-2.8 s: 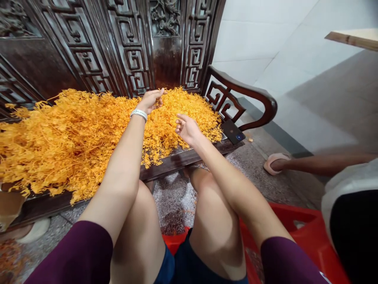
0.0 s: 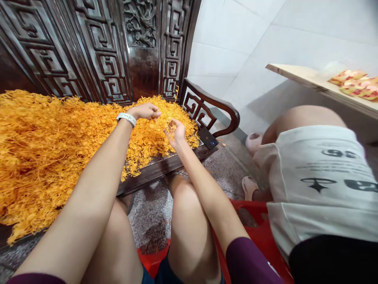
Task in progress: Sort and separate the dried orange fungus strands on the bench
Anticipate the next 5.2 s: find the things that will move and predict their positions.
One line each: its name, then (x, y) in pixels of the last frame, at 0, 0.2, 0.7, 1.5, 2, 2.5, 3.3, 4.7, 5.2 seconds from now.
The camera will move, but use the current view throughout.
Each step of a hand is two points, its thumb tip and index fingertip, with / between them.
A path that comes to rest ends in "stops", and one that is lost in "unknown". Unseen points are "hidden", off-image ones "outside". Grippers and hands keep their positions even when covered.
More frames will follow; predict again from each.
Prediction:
branching dried orange strand: (163, 113) (159, 114) (163, 113) (155, 106) (158, 110) (158, 112) (147, 93) (157, 114) (156, 111)
left hand: (161, 118)/(156, 118) (157, 111)/(153, 113) (163, 118)/(161, 119) (159, 114)/(154, 115) (161, 118)/(157, 115) (164, 116)/(158, 120) (146, 97)/(144, 105) (162, 114)/(157, 120) (162, 114)/(157, 114)
right hand: (171, 117)/(171, 120) (168, 117)/(167, 119) (161, 116)/(161, 119) (184, 114)/(172, 114) (161, 115)/(165, 120) (163, 119)/(164, 123) (143, 140)/(148, 144) (162, 118)/(163, 124) (168, 114)/(167, 122)

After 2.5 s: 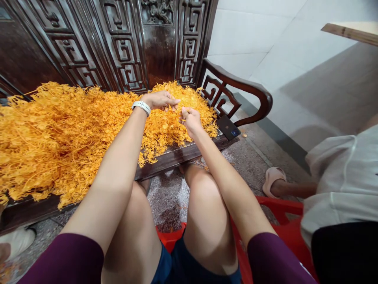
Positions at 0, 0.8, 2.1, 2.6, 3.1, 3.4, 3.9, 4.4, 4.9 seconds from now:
branching dried orange strand: (176, 99) (164, 79) (175, 102) (173, 99) (159, 85) (151, 75) (174, 81) (154, 72) (167, 80)
left hand: (181, 104)/(175, 108) (163, 84)/(161, 93) (180, 102)/(174, 109) (180, 101)/(175, 102) unknown
right hand: (181, 107)/(182, 111) (161, 129)/(166, 133) (180, 106)/(181, 113) (186, 101)/(185, 110) (175, 92)/(168, 93) (173, 110)/(176, 112) (182, 99)/(182, 104) (163, 100)/(161, 108) (172, 99)/(174, 103)

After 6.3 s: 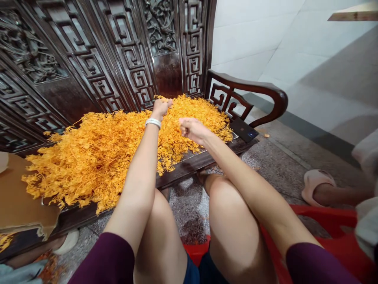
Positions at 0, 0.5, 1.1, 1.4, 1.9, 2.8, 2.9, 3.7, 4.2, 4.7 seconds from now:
branching dried orange strand: (165, 99) (164, 95) (172, 76) (177, 69) (186, 67) (204, 78) (201, 82) (197, 82) (188, 90) (184, 90)
left hand: (171, 101)/(169, 104) (164, 90)/(163, 96) (179, 66)/(177, 79) (183, 58)/(181, 72) (195, 55)/(191, 70) (200, 101)/(197, 103) (199, 103)/(195, 104) (194, 98)/(193, 98) (184, 105)/(185, 105) (187, 101)/(185, 104)
right hand: (175, 122)/(181, 127) (192, 117)/(193, 117) (192, 119)/(193, 118) (194, 117)/(199, 116) (178, 118)/(183, 104) (198, 107)/(203, 106) (195, 108)/(203, 107) (194, 107)/(200, 111) (193, 109)/(198, 115) (190, 119)/(195, 108)

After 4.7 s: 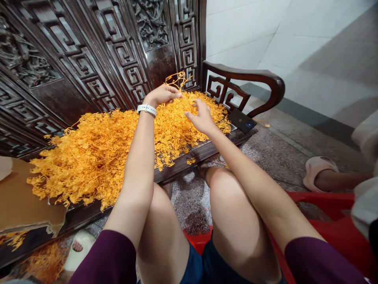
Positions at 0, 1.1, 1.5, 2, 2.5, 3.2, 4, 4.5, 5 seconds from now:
branching dried orange strand: (178, 83) (166, 77) (162, 77) (188, 84) (184, 77) (157, 84) (180, 73) (167, 69) (148, 68)
left hand: (181, 95)/(180, 98) (171, 82)/(170, 84) (172, 85)/(170, 84) (189, 101)/(190, 99) (192, 84)/(193, 84) (161, 75)/(163, 70) (190, 76)/(192, 77) (178, 73)/(179, 73) (159, 62)/(162, 57)
right hand: (186, 112)/(190, 101) (186, 163)/(188, 158) (186, 115)/(187, 117) (185, 103)/(188, 108) (189, 105)/(197, 114) (172, 151)/(175, 151) (176, 107)/(179, 105) (184, 105)/(186, 114) (173, 165)/(179, 166)

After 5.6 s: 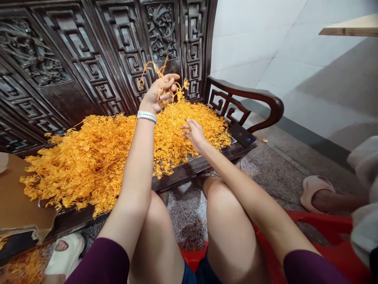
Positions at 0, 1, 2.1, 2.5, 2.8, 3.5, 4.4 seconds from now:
branching dried orange strand: (164, 79) (175, 82) (160, 82) (170, 84) (198, 101) (172, 82) (194, 98)
left hand: (173, 77)/(179, 74) (184, 94)/(187, 91) (167, 79)/(176, 77) (182, 94)/(189, 86) (202, 106)/(208, 100) (180, 74)/(180, 85) (208, 103)/(200, 103)
right hand: (186, 118)/(184, 121) (182, 128)/(185, 130) (187, 129)/(186, 125) (188, 122)/(189, 120) (192, 116)/(195, 115) (174, 160)/(180, 160) (202, 109)/(200, 114)

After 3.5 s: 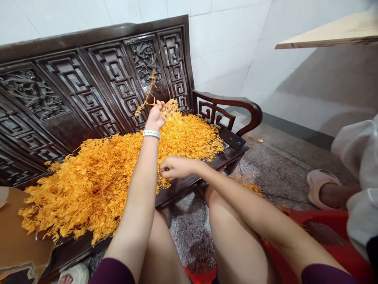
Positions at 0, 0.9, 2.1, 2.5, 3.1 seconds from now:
branching dried orange strand: (157, 103) (177, 115) (152, 107) (158, 110) (173, 113)
left hand: (162, 96)/(164, 105) (188, 118)/(182, 119) (158, 107)/(152, 103) (167, 110)/(165, 104) (182, 114)/(175, 111)
right hand: (166, 173)/(171, 173) (185, 123)/(185, 127) (157, 156)/(160, 155) (168, 132)/(170, 129) (185, 127)/(180, 136)

